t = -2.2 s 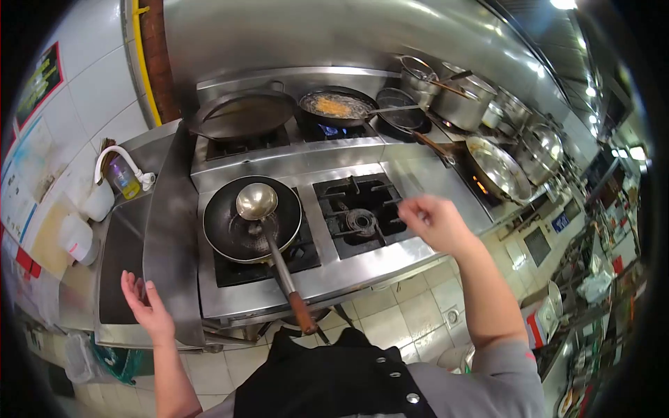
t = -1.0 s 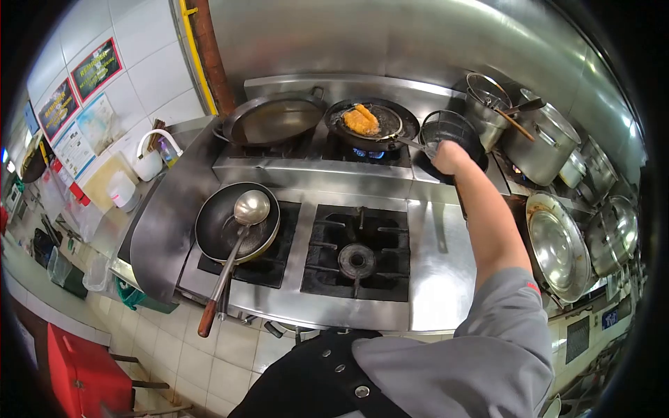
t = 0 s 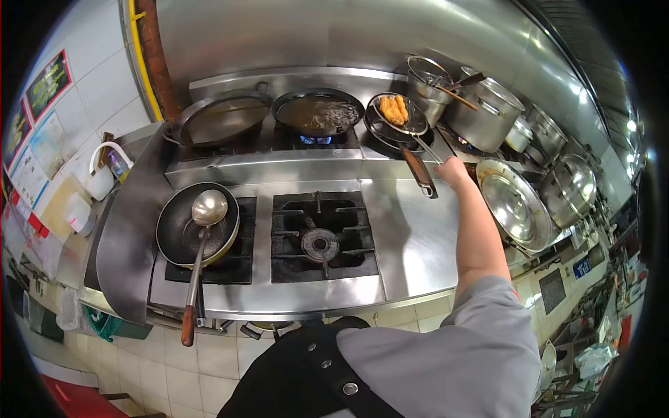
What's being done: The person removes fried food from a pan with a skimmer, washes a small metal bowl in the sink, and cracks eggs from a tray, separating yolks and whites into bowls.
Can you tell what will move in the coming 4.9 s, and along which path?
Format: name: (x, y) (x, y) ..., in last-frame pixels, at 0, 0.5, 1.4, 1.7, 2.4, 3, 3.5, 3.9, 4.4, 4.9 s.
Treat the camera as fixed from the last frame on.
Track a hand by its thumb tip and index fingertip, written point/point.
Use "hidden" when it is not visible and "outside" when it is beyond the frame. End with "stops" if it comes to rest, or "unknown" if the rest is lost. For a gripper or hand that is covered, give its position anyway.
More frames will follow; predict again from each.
wire mesh skimmer: (406, 125) (401, 138) (401, 138) (401, 138) (401, 138) (401, 138) (401, 138) (406, 138) (407, 133) (397, 106)
golden fried food pieces: (393, 109) (392, 125) (392, 125) (392, 125) (392, 125) (392, 125) (392, 125) (392, 125) (395, 125) (390, 116)
left hand: (227, 389)/(220, 391) (227, 400)/(221, 401) (235, 410)/(233, 413) (236, 415)/outside (231, 412)/(226, 415) (231, 410)/(228, 413) (240, 415)/outside outside outside outside
right hand: (437, 168)/(445, 167) (375, 270)/(373, 274) (351, 312)/(352, 312) (354, 310)/(353, 309) (352, 309)/(352, 309) (352, 310)/(351, 310) (353, 268)/(349, 260) (442, 168)/(449, 176) (435, 157)/(428, 159) (455, 166)/(449, 172)

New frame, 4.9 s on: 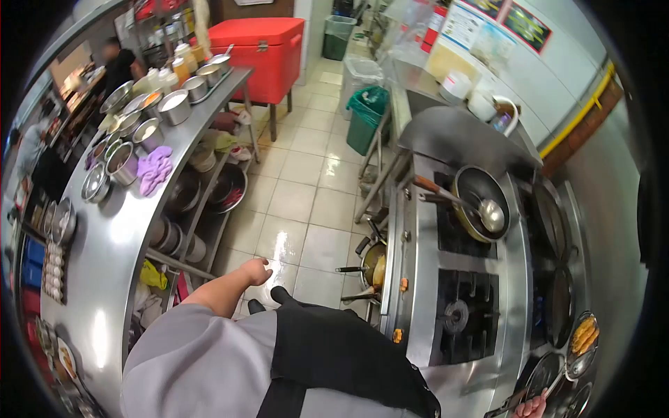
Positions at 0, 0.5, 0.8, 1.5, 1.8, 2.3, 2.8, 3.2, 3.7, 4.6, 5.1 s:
wire mesh skimmer: (577, 357) (474, 116) (266, 66) (99, 108) (102, 82) (112, 88) (111, 72) (149, 74) (304, 45) (572, 376) (545, 383)
golden fried food pieces: (584, 335) (411, 71) (193, 70) (80, 114) (96, 84) (110, 103) (110, 103) (110, 103) hidden hidden hidden
left hand: (271, 272)/(263, 263) (190, 253)/(188, 245) (129, 255)/(124, 249) (111, 273)/(101, 270) (112, 277)/(101, 275) (109, 274)/(102, 274) (109, 275)/(102, 274) (113, 275)/(106, 274) (127, 259)/(121, 253) (266, 254)/(267, 245) (281, 258)/(280, 249)
right hand: (543, 404)/(539, 401) (466, 225)/(463, 201) (265, 122)/(251, 123) (109, 110)/(105, 117) (113, 88)/(113, 91) (127, 92)/(127, 92) (123, 78)/(122, 81) (158, 91)/(156, 97) (288, 106)/(281, 104) (537, 408)/(537, 404) (542, 401)/(548, 401)

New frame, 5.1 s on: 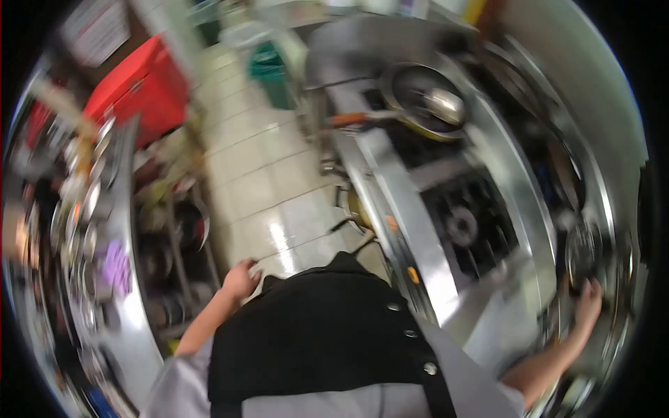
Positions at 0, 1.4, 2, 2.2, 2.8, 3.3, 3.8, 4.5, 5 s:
small metal bowl: hidden (91, 316) (95, 209) (104, 172) (148, 80) (243, 26) (287, 14) stops
left hand: (260, 272)/(255, 263) (90, 310)/(93, 316) (69, 270)/(67, 282) (54, 226)/(52, 240) (141, 68)/(143, 71) (234, 19)/(236, 17) (281, 1)/outside (294, 4)/outside (291, 5)/outside
right hand: (589, 284)/(594, 279) (174, 110)/(176, 100) (221, 67)/(225, 63) (225, 69)/(227, 65) (240, 43)/(246, 42) (295, 17)/(299, 18) (311, 24)/(317, 26) outside outside/(378, 2)

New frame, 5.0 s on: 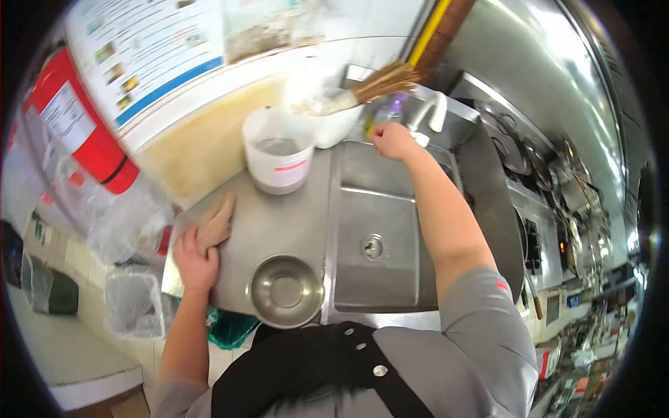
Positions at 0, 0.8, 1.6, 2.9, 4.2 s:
gray scrubbing cloth: (277, 146) (277, 146) hidden (468, 230) (483, 197)
right hand: (373, 141)/(375, 138) (423, 147)/(426, 140) (268, 149)/(264, 143) (472, 237)/(472, 226) (485, 212)/(485, 208)

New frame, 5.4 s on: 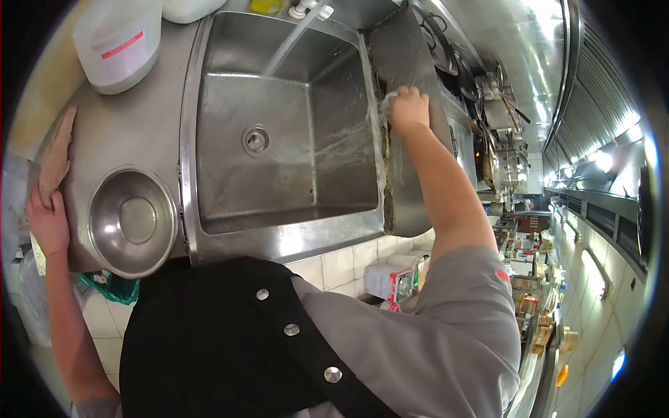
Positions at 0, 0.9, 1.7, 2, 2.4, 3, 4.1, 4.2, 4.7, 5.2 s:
gray scrubbing cloth: (388, 104) (378, 141) (394, 160) (420, 100) (415, 113) (404, 98) (372, 110) (376, 128) (255, 55) hidden
right hand: (395, 111)/(395, 107) (387, 152)/(386, 145) (398, 173)/(399, 168) (425, 112)/(424, 106) (420, 132)/(421, 125) (411, 110)/(412, 106) (377, 123)/(377, 120) (378, 138)/(378, 133) (246, 48)/(241, 42) (299, 7)/(291, 7)

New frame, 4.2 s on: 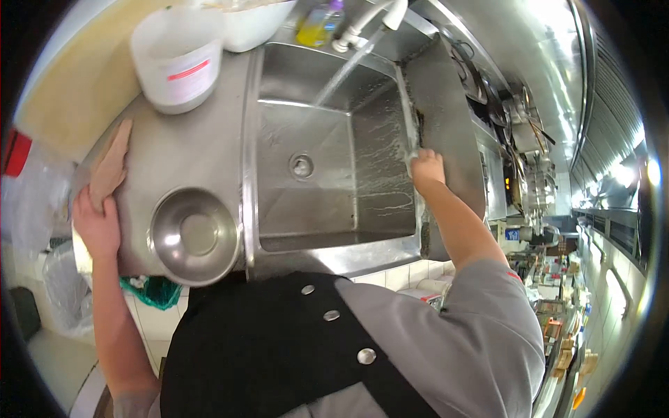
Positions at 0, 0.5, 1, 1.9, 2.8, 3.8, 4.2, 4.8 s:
small metal bowl: (194, 236) (194, 236) (194, 236) (194, 236) (340, 95) (345, 97) (348, 95) (342, 87)
gray scrubbing cloth: (414, 159) (310, 90) hidden hidden (163, 46) stops
right hand: (416, 168)/(417, 164) (312, 89)/(306, 82) (347, 46)/(339, 45) (282, 78)/(287, 91) (348, 109)/(343, 110) (352, 112)/(348, 114) (353, 110)/(352, 111) (353, 102)/(349, 105)

